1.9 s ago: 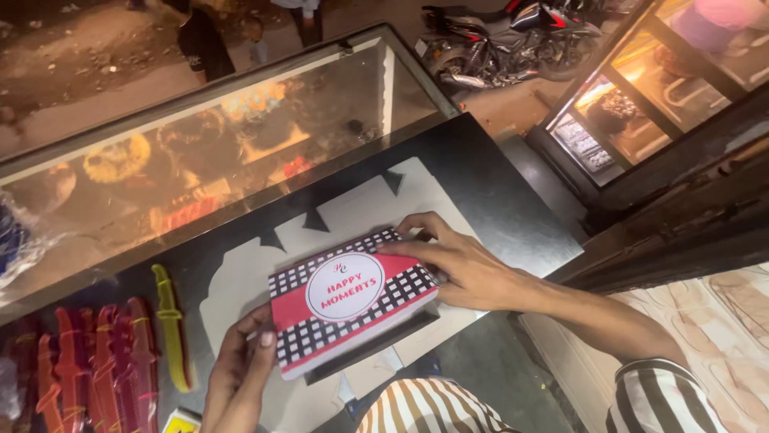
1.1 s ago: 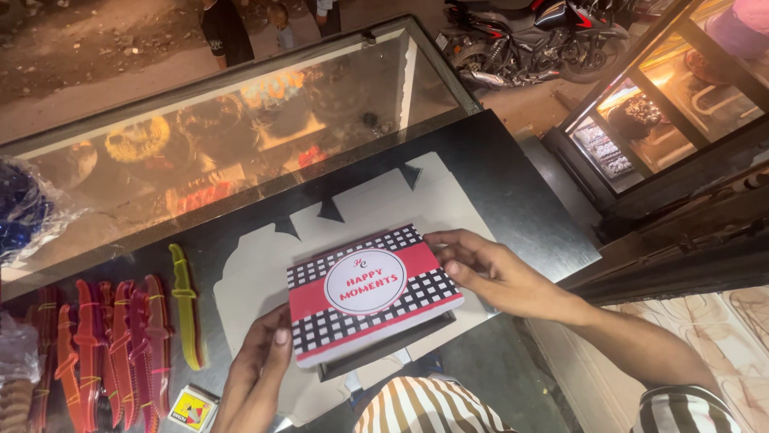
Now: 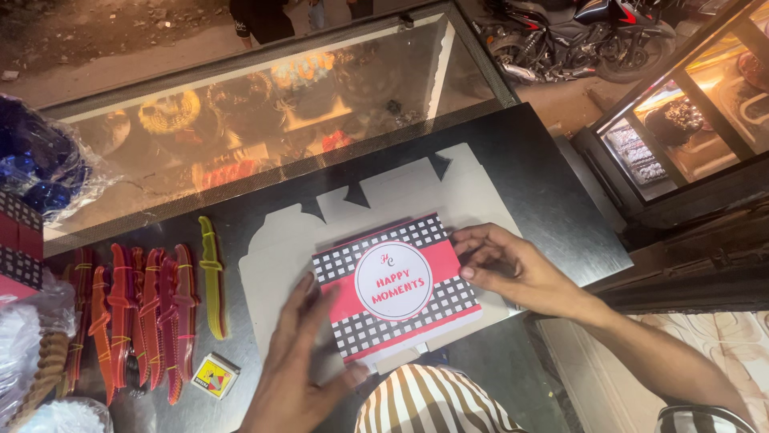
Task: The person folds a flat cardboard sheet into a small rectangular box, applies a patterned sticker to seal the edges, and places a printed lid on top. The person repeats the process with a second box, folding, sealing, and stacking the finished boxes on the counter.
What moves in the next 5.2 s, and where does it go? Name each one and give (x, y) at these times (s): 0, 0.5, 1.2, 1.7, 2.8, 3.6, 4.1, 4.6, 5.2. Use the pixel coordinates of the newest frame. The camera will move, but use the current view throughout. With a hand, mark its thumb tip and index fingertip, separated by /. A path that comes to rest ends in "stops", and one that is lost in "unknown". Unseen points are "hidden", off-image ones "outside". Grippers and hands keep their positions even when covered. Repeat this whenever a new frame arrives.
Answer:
red checkered Happy Moments box: (395, 286) (392, 286) (389, 281) (379, 264) (355, 268) (355, 251) (353, 250) (389, 236) (371, 235)
left hand: (366, 365)/(331, 285) (357, 351)/(336, 283) (371, 351)/(334, 283) (354, 332)/(320, 272) (335, 340)/(340, 308) (315, 320)/(252, 247) (315, 319)/(250, 249) (412, 389)/(377, 307) (421, 365)/(394, 285)
right hand: (467, 278)/(454, 239) (460, 347)/(434, 265) (443, 340)/(426, 272) (435, 313)/(424, 259) (417, 306)/(393, 261) (413, 275)/(419, 160) (411, 275)/(411, 165) (403, 191)/(386, 163) (368, 168)/(352, 187)

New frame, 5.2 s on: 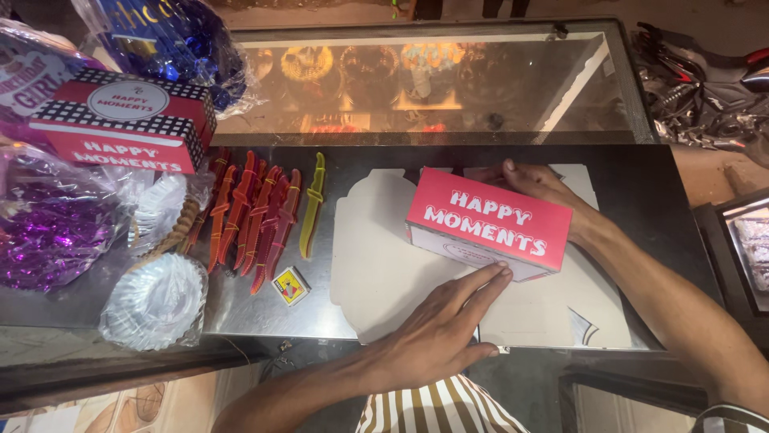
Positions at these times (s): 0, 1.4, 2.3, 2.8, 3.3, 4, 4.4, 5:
red checkered Happy Moments box: (488, 224) (360, 72) (322, 98) (334, 124) stops
red checkered Happy Moments box: (125, 118) (143, 106) (206, 67) (275, 61) (301, 66) stops
printed die-cut cardboard box sheet: (451, 265) (451, 265) (451, 265) (451, 265) (451, 265) (491, 252) (497, 246) (500, 240)
left hand: (493, 356)/(501, 272) (147, 136)/(164, 89) (242, 125)/(227, 65) (280, 93)/(286, 58) (375, 256)/(348, 203) (353, 282)/(335, 250) (355, 270)/(336, 237) (353, 242)/(348, 218)
right hand: (507, 165)/(477, 180) (408, 99)/(424, 92) (338, 82)/(351, 94) (387, 123)/(385, 125) (592, 236)/(605, 219) (604, 274)/(623, 250) (612, 271)/(626, 253) (623, 247)/(635, 246)

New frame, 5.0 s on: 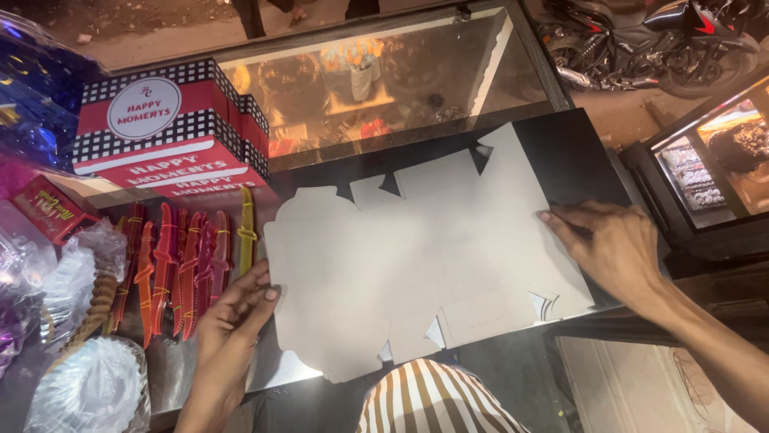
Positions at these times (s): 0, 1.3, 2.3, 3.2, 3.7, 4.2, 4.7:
printed die-cut cardboard box sheet: (421, 255) (386, 264) (386, 263) (385, 264) (385, 265) (406, 262) (386, 268)
left hand: (276, 294)/(268, 266) (466, 254)/(457, 207) (455, 259)/(441, 202) (455, 262)/(439, 204) (448, 241)/(455, 214) (432, 226)/(436, 197) (395, 261)/(434, 230)
right hand: (547, 222)/(560, 215) (463, 207)/(466, 178) (478, 235)/(476, 199) (502, 348)/(510, 289) (523, 276)/(520, 255) (541, 210)/(502, 197) (463, 264)/(440, 239)

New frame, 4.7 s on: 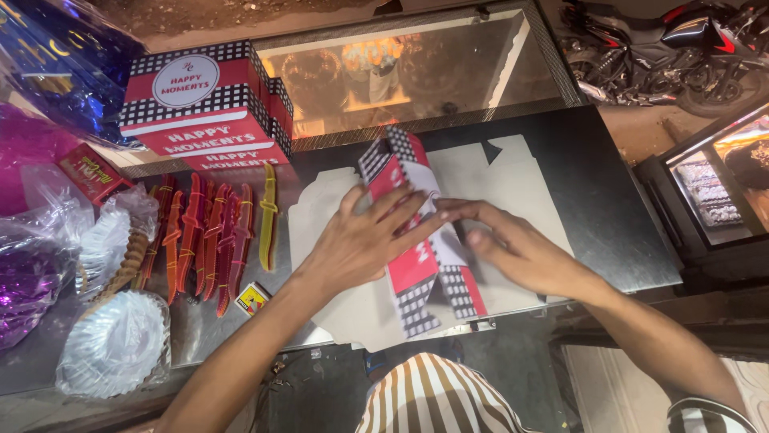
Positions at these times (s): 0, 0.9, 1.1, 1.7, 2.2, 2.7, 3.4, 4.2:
printed die-cut cardboard box sheet: (396, 247) (382, 252) (386, 256) (389, 249) (388, 259) (389, 258) (384, 254) (380, 249)
left hand: (406, 238)/(445, 208) (356, 272)/(383, 243) (357, 272)/(379, 244) (352, 270)/(373, 240) (359, 276)/(376, 250) (355, 271)/(372, 249) (330, 251)/(347, 219) (431, 282)/(418, 235)
right hand: (470, 238)/(450, 219) (445, 265)/(433, 231) (448, 272)/(436, 238) (451, 247)/(440, 210) (442, 253)/(434, 218) (448, 242)/(432, 217) (440, 248)/(435, 212) (454, 213)/(441, 198)

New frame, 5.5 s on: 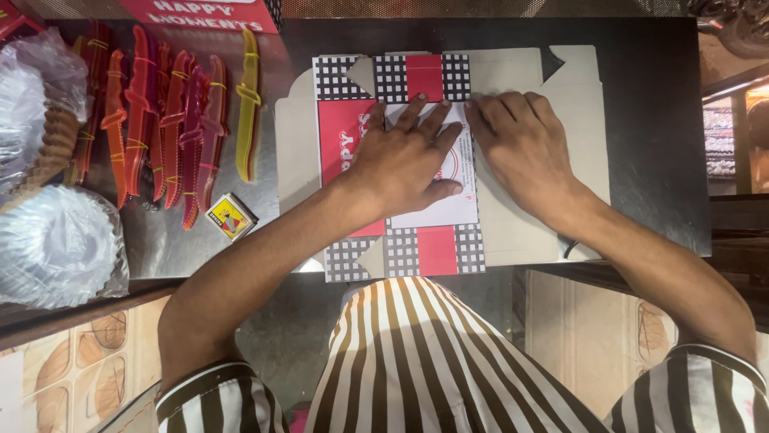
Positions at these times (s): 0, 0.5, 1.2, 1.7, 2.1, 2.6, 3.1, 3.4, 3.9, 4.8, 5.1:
printed die-cut cardboard box sheet: (387, 166) (385, 170) (385, 169) (387, 169) (393, 169) (471, 167) (607, 140) (584, 191) (485, 158) (425, 163) (420, 169)
left hand: (453, 190)/(450, 125) (452, 193)/(448, 128) (449, 193)/(448, 127) (451, 192)/(450, 128) (452, 183)/(483, 182) (490, 100)/(509, 79) (508, 133)/(513, 70) (566, 256)/(533, 134) (383, 136)/(316, 63) (501, 196)/(502, 124) (444, 191)/(473, 151)
right hand: (487, 138)/(474, 103) (496, 181)/(477, 144) (504, 230)/(478, 192) (500, 262)/(478, 236) (534, 249)/(517, 225) (546, 233)/(537, 216) (660, 230)/(637, 208) (625, 246)/(587, 229) (645, 130)/(626, 132) (530, 144)/(524, 122) (507, 146)/(505, 124)

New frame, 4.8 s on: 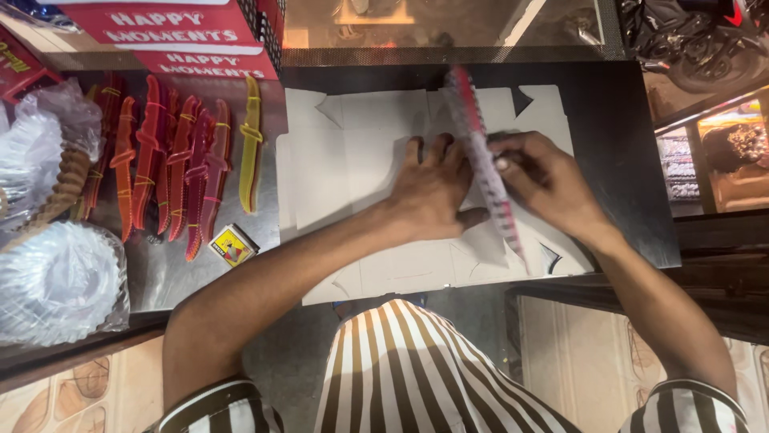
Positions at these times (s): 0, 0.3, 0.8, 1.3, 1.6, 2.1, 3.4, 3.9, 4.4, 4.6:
printed die-cut cardboard box sheet: (408, 192) (404, 198) (392, 197) (387, 196) (384, 197) (382, 197) (382, 194) (378, 195) (380, 195) (386, 196)
left hand: (480, 221)/(477, 155) (428, 217)/(453, 180) (408, 229)/(430, 173) (444, 194)/(437, 125) (451, 231)/(443, 151) (449, 234)/(442, 150) (449, 238)/(440, 154) (444, 234)/(439, 154) (411, 186)/(384, 147) (435, 168)/(426, 143)
right hand: (503, 173)/(496, 153) (481, 175)/(478, 155) (474, 171)/(476, 129) (466, 174)/(471, 126) (486, 147)/(478, 116) (487, 149)/(470, 118) (514, 256)/(488, 212) (522, 292)/(493, 244) (526, 294)/(486, 249) (529, 289)/(492, 253)

